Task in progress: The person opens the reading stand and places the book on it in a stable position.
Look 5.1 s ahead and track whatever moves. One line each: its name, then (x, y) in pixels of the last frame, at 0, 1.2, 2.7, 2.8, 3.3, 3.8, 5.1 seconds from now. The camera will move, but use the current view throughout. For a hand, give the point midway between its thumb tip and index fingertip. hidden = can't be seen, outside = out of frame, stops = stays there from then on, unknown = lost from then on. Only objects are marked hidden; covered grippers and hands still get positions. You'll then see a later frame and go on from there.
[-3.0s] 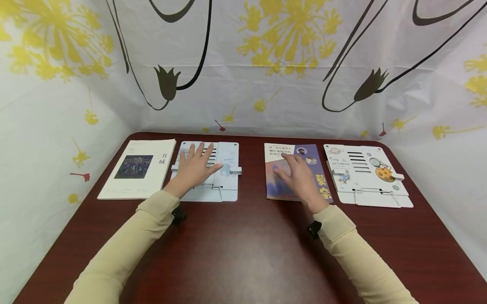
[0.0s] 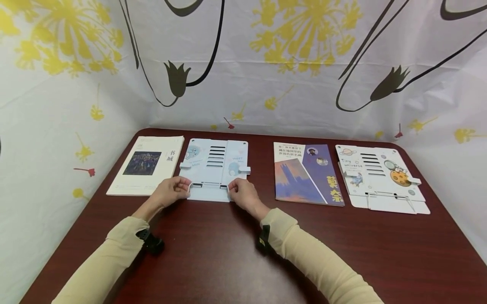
left hand: (194, 190) (193, 194) (193, 185) (192, 178) (186, 154) (184, 154) (189, 158)
right hand: (235, 192) (233, 196) (232, 192) (236, 186) (259, 158) (259, 159) (252, 161)

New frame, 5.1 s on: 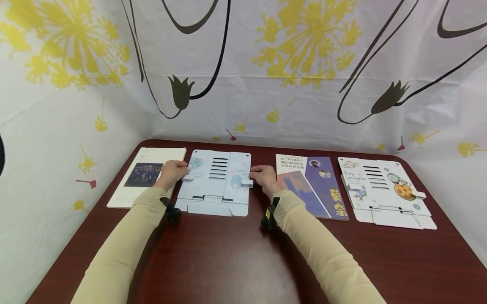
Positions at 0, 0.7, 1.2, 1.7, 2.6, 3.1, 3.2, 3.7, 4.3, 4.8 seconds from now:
left hand: (191, 168) (191, 166) (190, 163) (188, 162) (188, 136) (219, 129) (224, 130) (235, 139) (235, 141) (238, 145)

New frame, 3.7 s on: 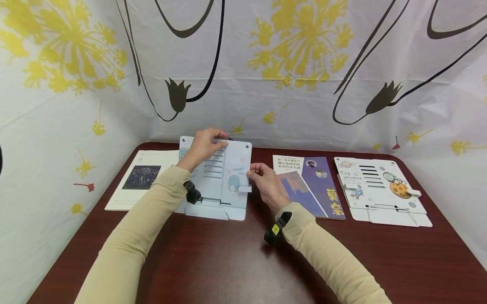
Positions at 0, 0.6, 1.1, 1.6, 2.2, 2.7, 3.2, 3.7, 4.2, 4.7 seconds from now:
light blue folding reading stand: (214, 177) (214, 177) (216, 179) (216, 180) (216, 179) (215, 182) (213, 188) (208, 193) (205, 195) (203, 196)
left hand: (232, 140) (232, 143) (235, 146) (236, 149) (238, 154) (232, 160) (225, 172) (215, 177) (211, 180) (207, 181)
right hand: (253, 170) (254, 172) (255, 175) (254, 179) (253, 188) (261, 184) (252, 188) (242, 194) (239, 199) (236, 202)

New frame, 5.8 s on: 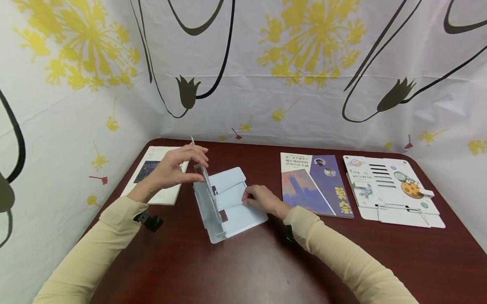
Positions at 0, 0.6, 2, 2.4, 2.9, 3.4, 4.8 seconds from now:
left hand: (209, 173) (211, 173) (216, 171) (217, 172) (222, 174) (229, 176) (236, 182)
right hand: (249, 202) (250, 204) (246, 212) (245, 212) (245, 214) (244, 215) (240, 217)

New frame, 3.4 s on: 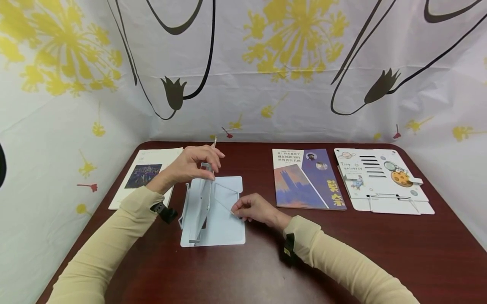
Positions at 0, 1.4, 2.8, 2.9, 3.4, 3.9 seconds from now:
left hand: (219, 176) (226, 181) (234, 183) (234, 183) (236, 184) (236, 176)

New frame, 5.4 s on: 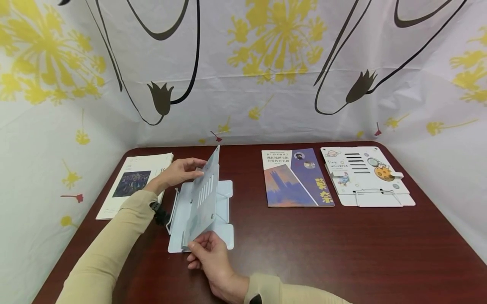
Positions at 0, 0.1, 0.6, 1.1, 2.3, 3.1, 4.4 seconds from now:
light blue folding reading stand: (202, 202) (202, 202) (205, 198) (210, 188) (205, 176) (204, 169) (203, 167)
left hand: (209, 169) (209, 168) (209, 168) (204, 164) (177, 167) (174, 168) (158, 166)
right hand: (195, 243) (196, 241) (202, 235) (218, 222) (243, 182) (242, 165) (222, 165)

